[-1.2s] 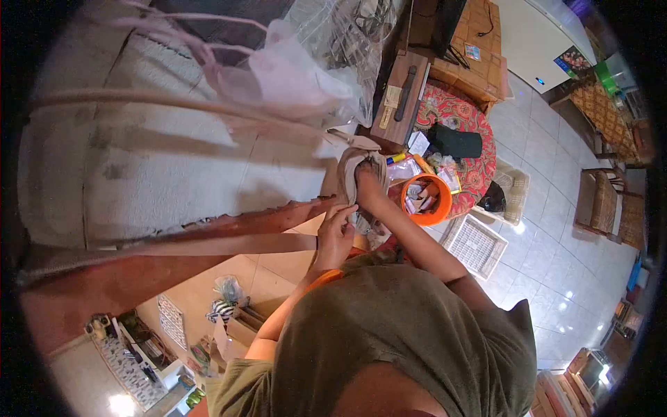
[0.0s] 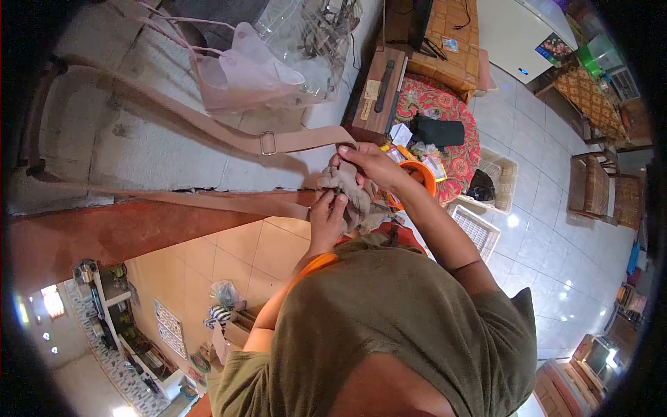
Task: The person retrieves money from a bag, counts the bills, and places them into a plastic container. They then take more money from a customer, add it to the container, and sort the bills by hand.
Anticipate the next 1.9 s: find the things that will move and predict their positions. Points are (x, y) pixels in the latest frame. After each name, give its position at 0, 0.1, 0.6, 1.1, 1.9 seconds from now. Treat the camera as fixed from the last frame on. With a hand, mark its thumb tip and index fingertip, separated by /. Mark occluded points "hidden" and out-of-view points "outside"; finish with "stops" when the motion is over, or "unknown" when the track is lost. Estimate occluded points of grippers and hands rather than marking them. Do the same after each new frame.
beige cloth bag with long strap: (352, 198) (354, 198) (349, 188) (320, 177) (320, 177)
round orange plastic lid: (316, 265) (316, 263) (315, 272) (386, 211) (409, 190)
left hand: (344, 194)/(342, 192) (340, 195)/(338, 195) (336, 208)/(342, 218) (355, 194)/(363, 196) (386, 189)/(384, 183)
right hand: (341, 146)/(336, 162) (345, 145)/(339, 159) (369, 175)/(370, 138) (422, 206)/(419, 197) (434, 192)/(434, 187)

